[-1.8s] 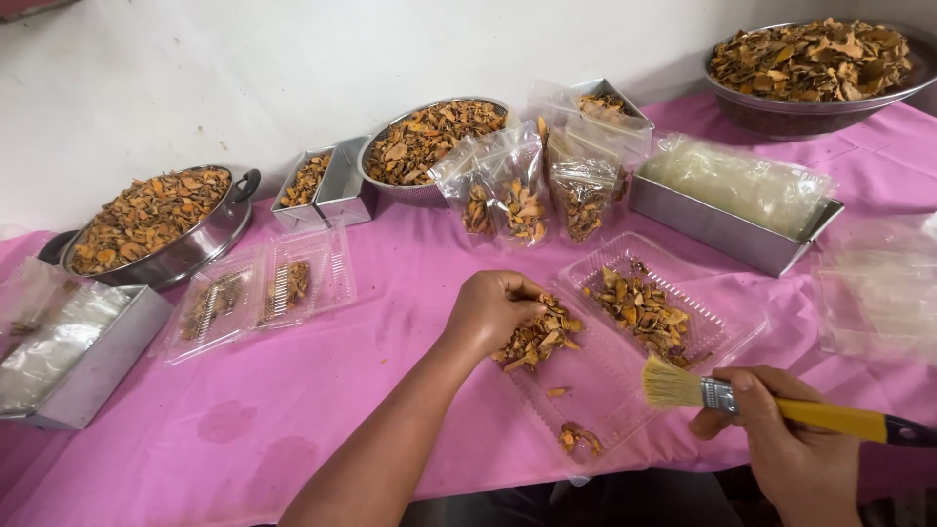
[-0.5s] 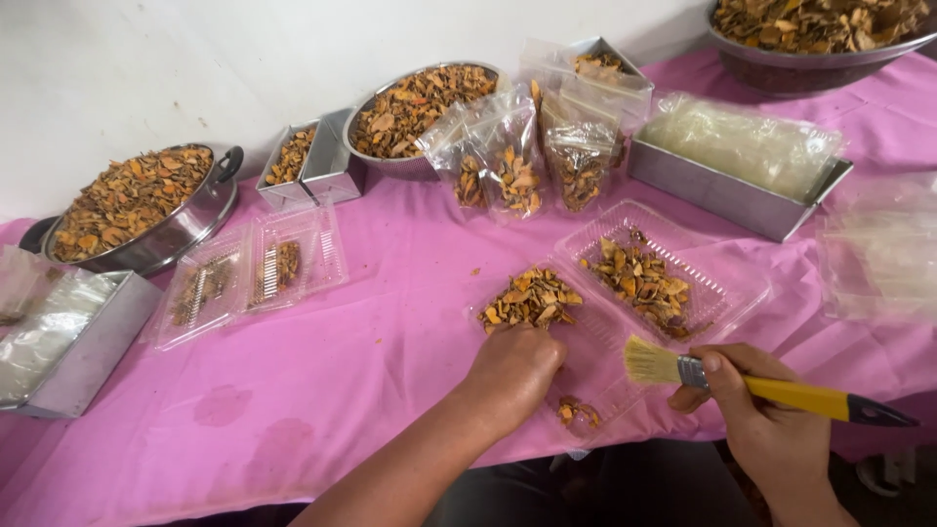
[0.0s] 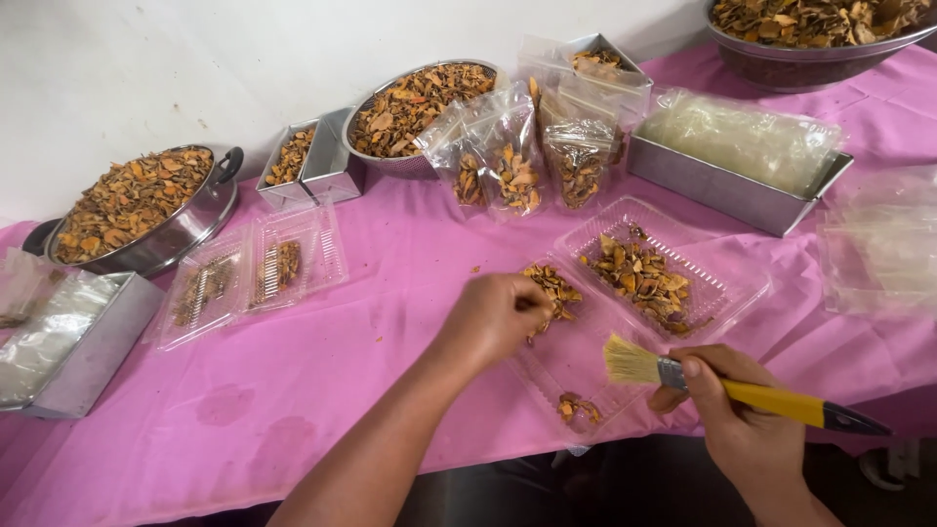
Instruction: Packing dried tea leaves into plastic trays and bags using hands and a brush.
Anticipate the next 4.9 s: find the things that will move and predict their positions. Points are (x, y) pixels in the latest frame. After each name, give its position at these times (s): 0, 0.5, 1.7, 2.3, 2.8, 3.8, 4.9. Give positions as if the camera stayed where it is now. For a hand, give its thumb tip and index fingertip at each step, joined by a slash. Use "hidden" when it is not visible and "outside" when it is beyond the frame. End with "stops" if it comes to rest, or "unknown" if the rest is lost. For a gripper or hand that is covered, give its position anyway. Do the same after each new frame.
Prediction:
yellow-handled paintbrush: (744, 392) (707, 408) (626, 420) (623, 419) (620, 414) (702, 376) (684, 392)
left hand: (549, 316)/(556, 312) (479, 296)/(485, 305) (545, 394)/(553, 413) (551, 401)/(542, 416) (538, 397)/(522, 403) (502, 260)/(511, 255) (523, 396)/(521, 397)
right hand: (688, 366)/(668, 353) (665, 400)/(653, 364) (606, 414)/(581, 381) (607, 410)/(582, 379) (605, 411)/(578, 378) (649, 359)/(637, 338) (633, 370)/(625, 351)

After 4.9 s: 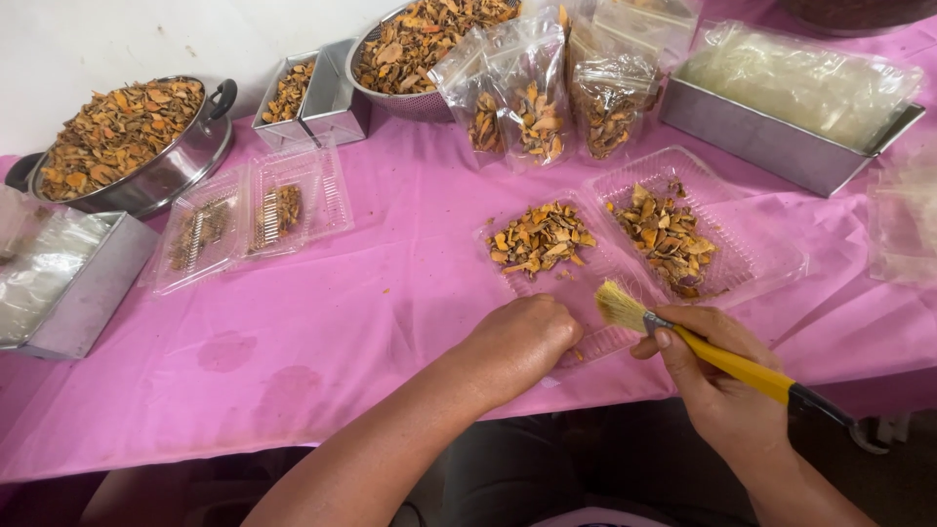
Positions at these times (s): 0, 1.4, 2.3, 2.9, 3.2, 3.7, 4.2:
yellow-handled paintbrush: (720, 359) (716, 356) (740, 349) (732, 353) (729, 361) (724, 350) (740, 340)
left hand: (537, 355)/(536, 356) (566, 334)/(572, 359) (500, 255)/(540, 245) (540, 359)/(547, 370) (592, 322)/(596, 321) (543, 195)/(526, 217) (487, 253)/(500, 257)
right hand: (664, 334)/(657, 313) (662, 332)/(654, 312) (684, 326)/(676, 304) (675, 328)/(668, 309) (669, 337)/(661, 317) (670, 326)/(660, 307) (696, 321)/(690, 304)

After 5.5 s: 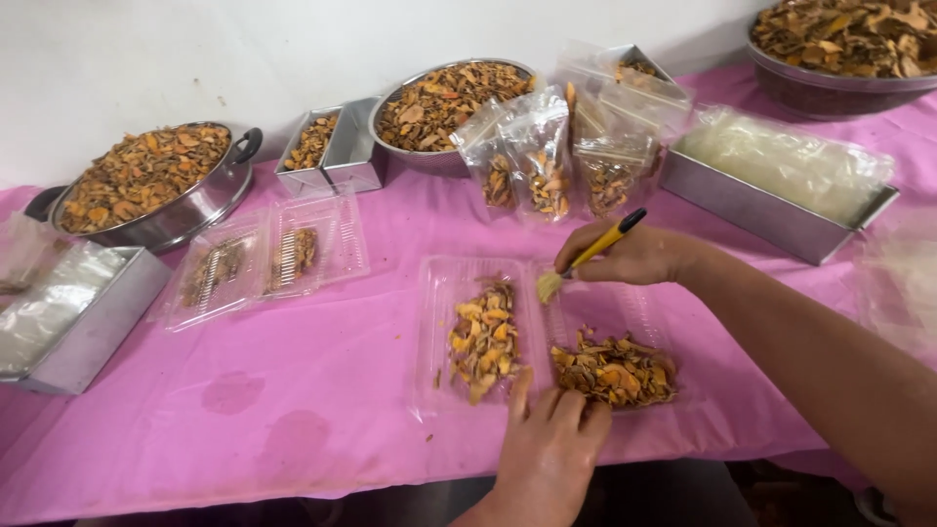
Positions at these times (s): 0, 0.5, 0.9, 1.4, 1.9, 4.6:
yellow-handled paintbrush: (590, 252) (623, 248) (621, 210) (583, 266) (607, 302) (516, 306)
clear clamshell tray with tea leaves: (536, 340) (522, 322) (524, 316) (530, 308) (534, 306) (561, 298)
left hand: (584, 427)/(596, 416) (561, 414)/(584, 390) (564, 403)/(582, 384) (566, 395)/(586, 378) (563, 390)/(585, 378) unknown
right hand: (576, 277)/(557, 272) (597, 265)/(587, 266) (592, 235)/(595, 247) (569, 284)/(551, 284) (587, 323)/(573, 327) (421, 499)/(414, 517)

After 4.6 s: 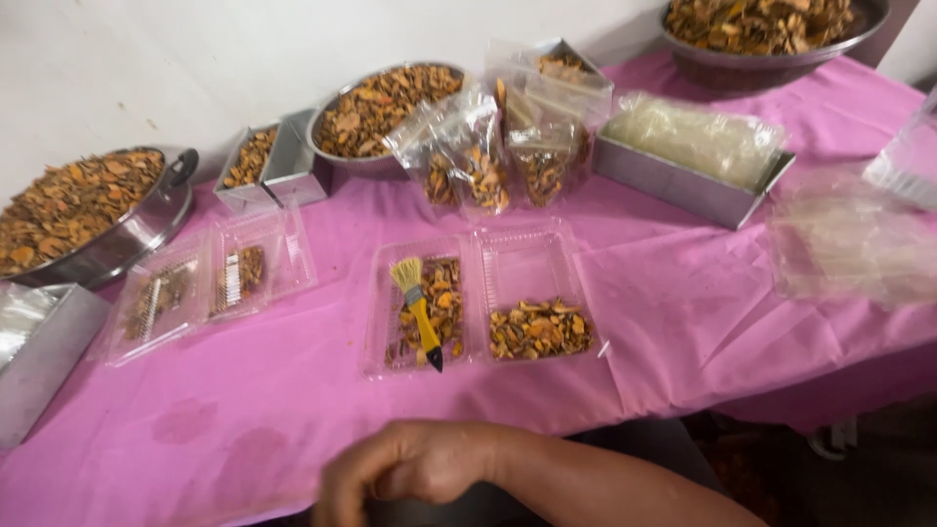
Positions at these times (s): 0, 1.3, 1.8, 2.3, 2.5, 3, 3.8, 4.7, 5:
small clear zip bag: hidden hidden hidden hidden hidden (827, 233) (691, 149) (526, 218) (530, 234)
right hand: (379, 514)/outside (407, 521)/(372, 520) (366, 514)/(367, 508) (620, 341)/(645, 346) (800, 234)/(804, 201) (812, 251)/(819, 200) (738, 156)/(753, 166) (528, 221)/(525, 202) (518, 237)/(507, 224)

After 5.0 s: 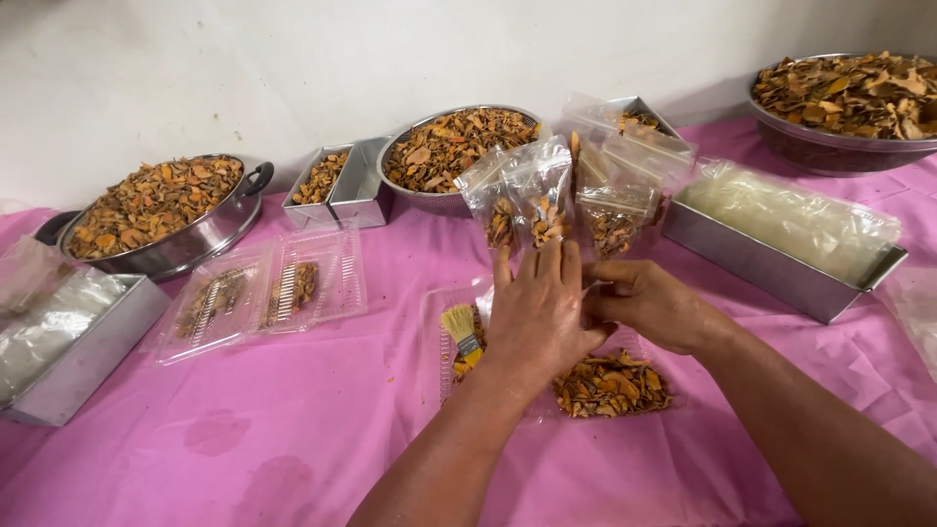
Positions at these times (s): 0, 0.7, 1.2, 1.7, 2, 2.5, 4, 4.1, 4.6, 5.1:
small clear zip bag: (586, 300) (613, 311) (579, 305) (568, 297) (549, 291) (572, 299) (553, 286) (555, 291) (577, 302) (587, 288)
left hand: (606, 334)/(572, 241) (619, 358)/(601, 259) (567, 339)/(563, 267) (539, 334)/(551, 255) (536, 332)/(533, 251) (562, 340)/(557, 262) (529, 322)/(538, 260) (529, 323)/(539, 262) (563, 340)/(560, 265) (576, 332)/(568, 262)
right hand: (572, 300)/(561, 284) (609, 316)/(588, 322) (607, 303)/(577, 292) (607, 394)/(578, 367) (601, 371)/(588, 362) (605, 267)/(613, 250) (584, 358)/(570, 341) (588, 354)/(572, 339) (608, 284)/(605, 268) (596, 284)/(595, 256)

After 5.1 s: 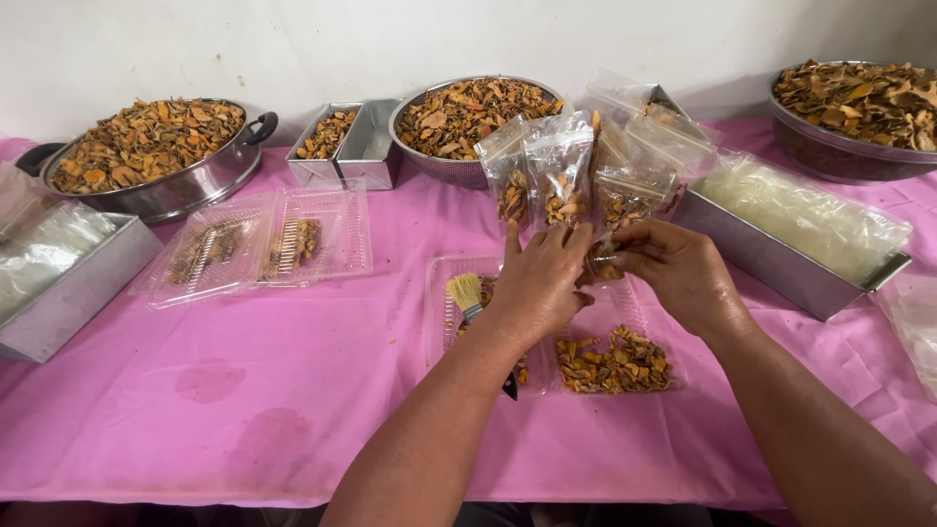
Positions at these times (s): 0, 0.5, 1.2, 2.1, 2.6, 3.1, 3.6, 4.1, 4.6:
small clear zip bag: (600, 263) (606, 245) (613, 248) (622, 251) (625, 267) (612, 224) (609, 220) (589, 223) (585, 234)
left hand: (585, 306)/(585, 236) (609, 291)/(595, 208) (616, 285)/(599, 200) (597, 297)/(602, 233) (609, 302)/(616, 270) (591, 241)/(578, 181) (609, 300)/(599, 182) (591, 284)/(569, 177) (603, 299)/(570, 194)
right hand: (610, 261)/(612, 233) (631, 239)/(626, 213) (603, 287)/(597, 250) (648, 292)/(634, 241) (649, 284)/(629, 276) (670, 212)/(644, 220) (593, 222)/(591, 219) (586, 226)/(578, 232) (583, 224)/(574, 232)

